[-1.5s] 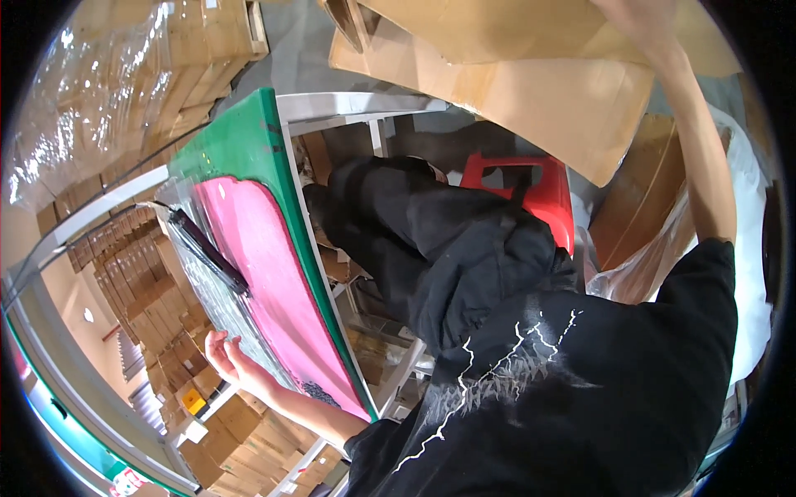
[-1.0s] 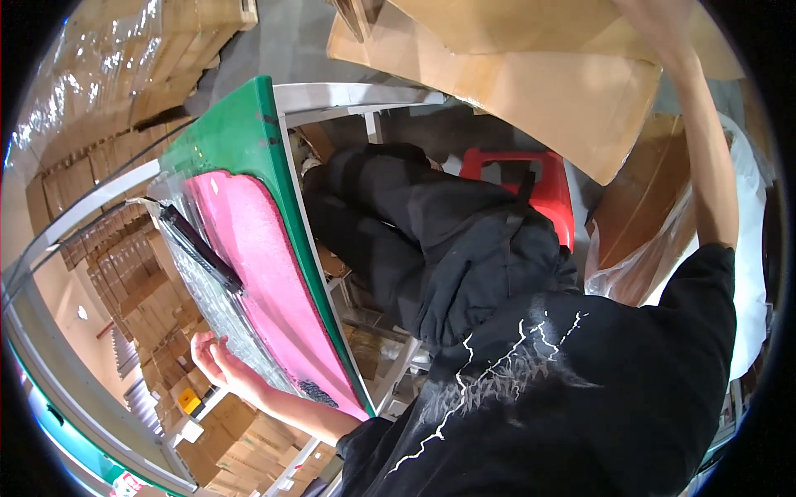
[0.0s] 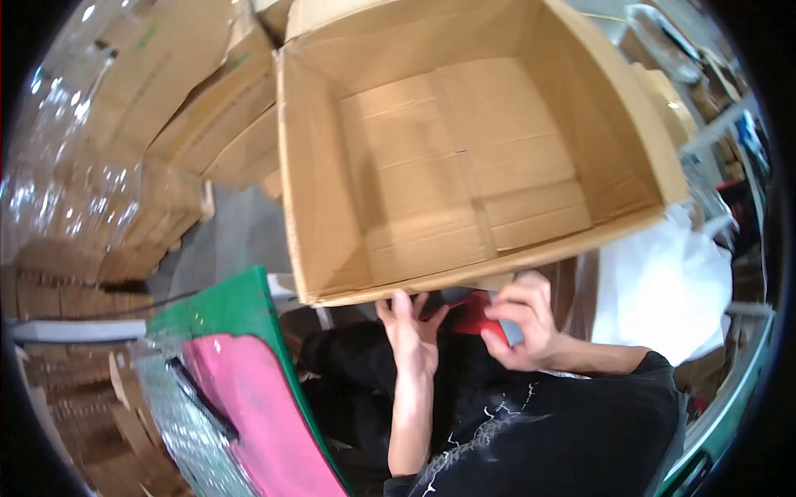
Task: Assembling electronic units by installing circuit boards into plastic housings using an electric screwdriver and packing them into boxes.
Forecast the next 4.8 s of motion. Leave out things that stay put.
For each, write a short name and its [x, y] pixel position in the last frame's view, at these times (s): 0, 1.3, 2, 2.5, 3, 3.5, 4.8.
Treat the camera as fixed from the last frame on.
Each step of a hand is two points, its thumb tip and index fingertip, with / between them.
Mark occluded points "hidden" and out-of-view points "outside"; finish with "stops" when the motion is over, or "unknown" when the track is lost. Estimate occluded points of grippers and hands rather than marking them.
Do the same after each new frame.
empty open cardboard box: [460, 149] outside outside stops
taped cardboard box of housings: [436, 254] [436, 254] [436, 254] [434, 170] [427, 175] [427, 170] [423, 160]
small black box cutter: hidden hidden hidden outside outside outside [317, 156]
left hand: [391, 291]/[390, 280] [408, 212]/[394, 182] outside/[391, 486] outside outside outside [383, 401]/[382, 396]
right hand: [486, 328]/[495, 302] outside/[501, 2] [405, 232]/[400, 230] [482, 234]/[487, 222] [535, 215]/[529, 216] [541, 225]/[524, 217] [320, 157]/[317, 148]

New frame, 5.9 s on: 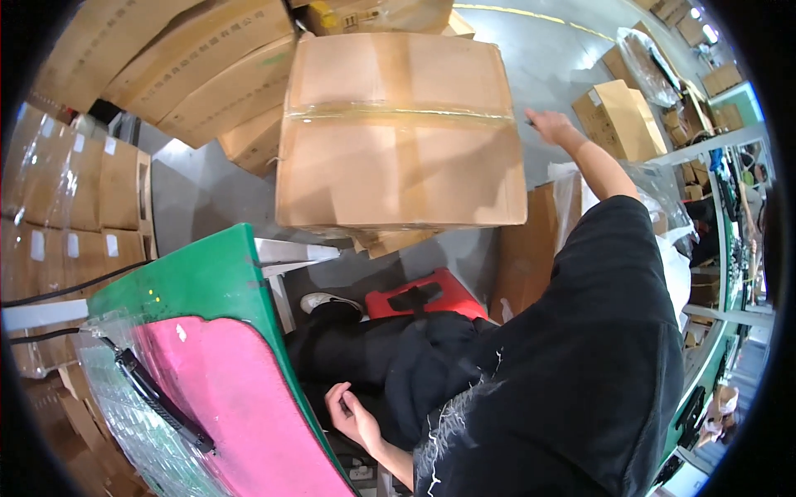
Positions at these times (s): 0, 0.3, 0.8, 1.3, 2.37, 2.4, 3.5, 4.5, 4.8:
small black box cutter: [529, 122] [530, 116] [519, 108] [515, 103] [531, 153] [533, 153] [528, 128] [539, 181] [374, 90]
left hand: [347, 393]/[348, 387] [342, 384]/[345, 380] [351, 387]/[352, 383] [344, 386]/[345, 381] [347, 373]/[350, 367] [349, 373]/[351, 367] [351, 370]/[353, 363] [354, 369]/[354, 362] [346, 379]/[347, 373]
right hand: [539, 132]/[533, 120] [537, 117]/[540, 116] [518, 110]/[522, 106] [515, 103]/[516, 98] [532, 153]/[536, 158] [533, 151]/[535, 157] [527, 128]/[525, 127] [536, 178]/[542, 185] [366, 98]/[374, 93]

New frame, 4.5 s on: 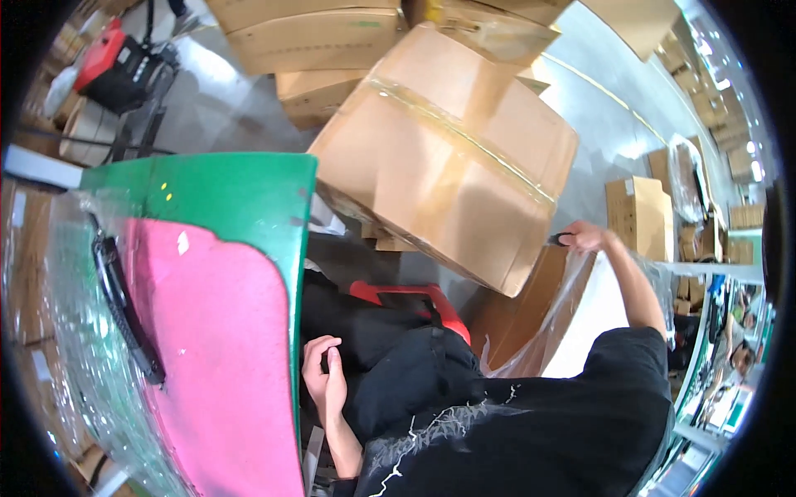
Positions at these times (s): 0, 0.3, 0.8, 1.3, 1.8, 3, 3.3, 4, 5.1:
taped cardboard box of housings: [450, 159] [450, 159] [450, 159] [450, 159] [450, 159] [450, 159] [450, 159] [486, 173] [453, 215]
small black box cutter: [560, 239] [451, 95] [470, 118] [486, 137] [490, 124] [496, 108] [512, 139] [601, 119] [552, 332]
left hand: [334, 349]/[337, 342] [320, 357]/[323, 350] [276, 387]/[270, 382] [290, 366]/[282, 360] [306, 361]/[298, 355] [343, 327]/[337, 311] [395, 274]/[372, 258] [487, 236]/[483, 217] [428, 334]/[431, 311]
right hand: [559, 235]/[561, 243] [442, 99]/[449, 98] [377, 88]/[384, 86] [481, 142]/[487, 137] [485, 129]/[494, 126] [493, 115]/[499, 114] [501, 147]/[508, 144] [584, 136]/[600, 118] [545, 335]/[542, 336]

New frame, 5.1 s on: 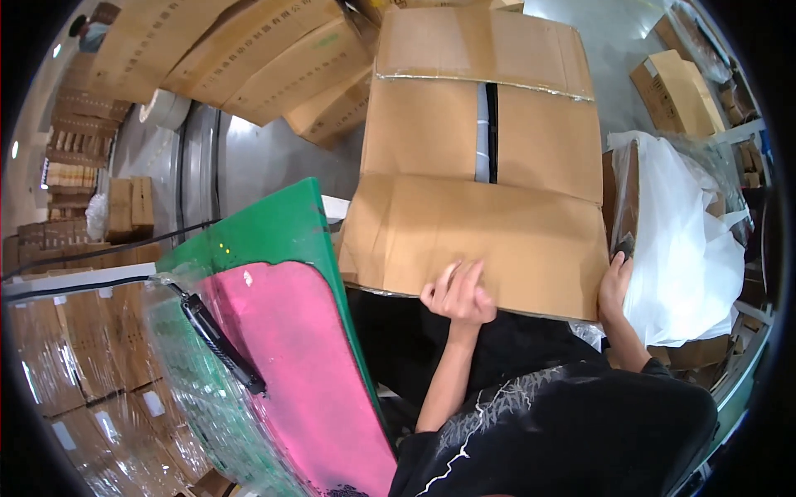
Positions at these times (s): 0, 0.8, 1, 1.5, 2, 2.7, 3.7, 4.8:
taped cardboard box of housings: [479, 168] [485, 89] [488, 92] [488, 144] [491, 144] [465, 142] [450, 126] [484, 133]
small black box cutter: [623, 250] [502, 153] [500, 170] [499, 212] [485, 121] [367, 69] [492, 154] [445, 272]
left hand: [480, 285]/[479, 263] [454, 165]/[438, 164] [430, 198]/[430, 195] [411, 219]/[413, 216] [436, 210]/[407, 201] [446, 203]/[407, 200] [438, 224]/[437, 215] [449, 272]/[452, 255]
right hand: [616, 256]/[615, 258] [513, 160]/[513, 148] [505, 178]/[508, 166] [499, 211]/[500, 201] [483, 123]/[478, 122] [360, 77]/[361, 50] [505, 156]/[508, 145] [499, 201]/[491, 189]

